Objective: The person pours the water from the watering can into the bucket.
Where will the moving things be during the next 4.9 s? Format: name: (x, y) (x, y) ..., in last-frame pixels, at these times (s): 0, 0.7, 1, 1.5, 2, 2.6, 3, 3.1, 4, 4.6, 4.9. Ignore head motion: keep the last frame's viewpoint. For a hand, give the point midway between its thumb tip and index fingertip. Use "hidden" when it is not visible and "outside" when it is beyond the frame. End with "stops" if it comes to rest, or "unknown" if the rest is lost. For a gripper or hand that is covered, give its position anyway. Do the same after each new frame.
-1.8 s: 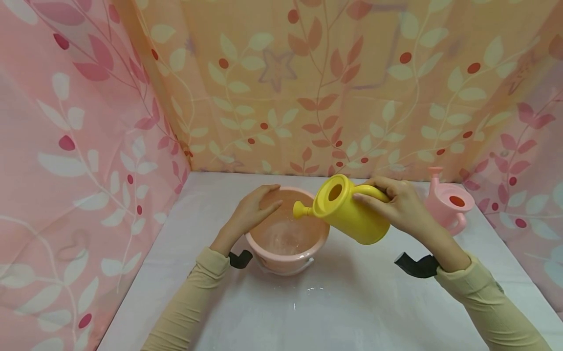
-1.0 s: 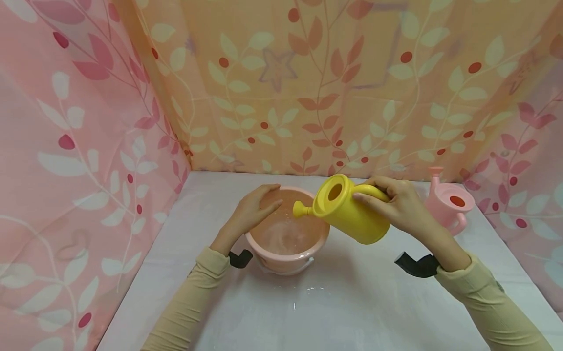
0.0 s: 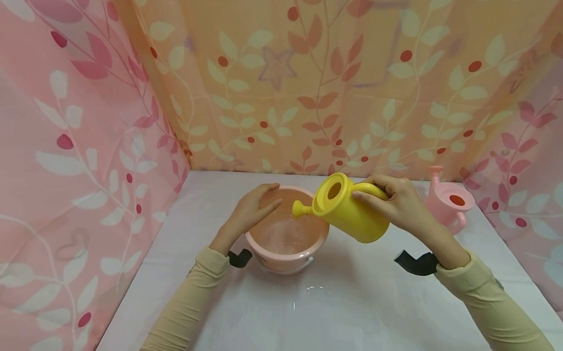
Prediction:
right hand: (358, 197) (357, 197) (357, 196) (358, 196) (357, 196) (356, 194) (353, 194) (353, 194) (347, 194) (344, 196) (342, 193)

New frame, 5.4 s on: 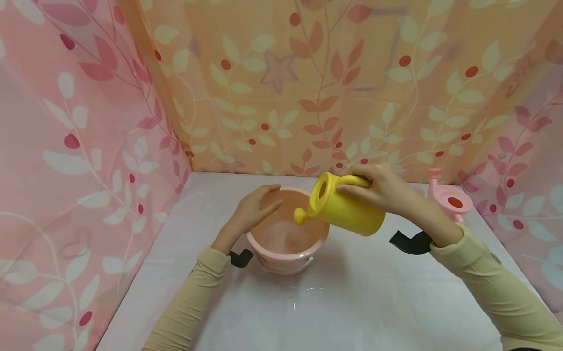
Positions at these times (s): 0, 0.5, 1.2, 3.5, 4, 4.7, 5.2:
yellow watering can: (347, 205) (346, 204) (346, 203) (345, 202) (346, 201) (353, 201) (361, 199)
right hand: (339, 188) (339, 190) (339, 189) (334, 188) (334, 188) (343, 188) (355, 186)

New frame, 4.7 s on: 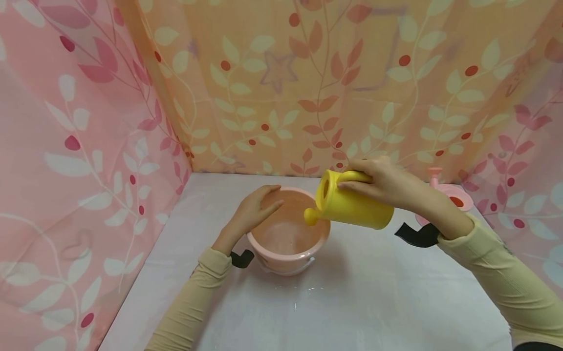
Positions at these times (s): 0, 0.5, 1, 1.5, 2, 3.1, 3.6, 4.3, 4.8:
yellow watering can: (354, 201) (362, 199) (370, 198) (376, 198) (381, 201) (385, 211) (384, 212) (386, 214) (386, 219)
right hand: (344, 188) (355, 186) (367, 182) (381, 180) (394, 185) (408, 196) (412, 201) (415, 206) (411, 210)

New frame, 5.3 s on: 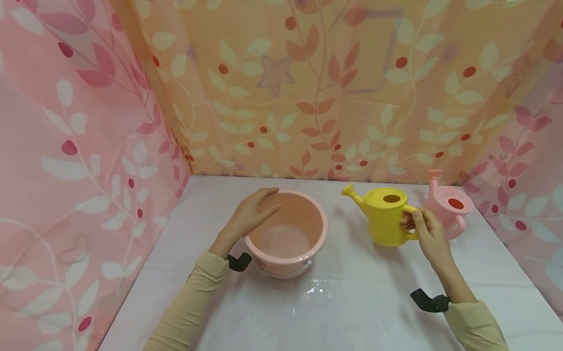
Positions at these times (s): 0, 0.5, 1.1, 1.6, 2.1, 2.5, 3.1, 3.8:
yellow watering can: (387, 216) (389, 214) (388, 213) (392, 210) (394, 207) stops

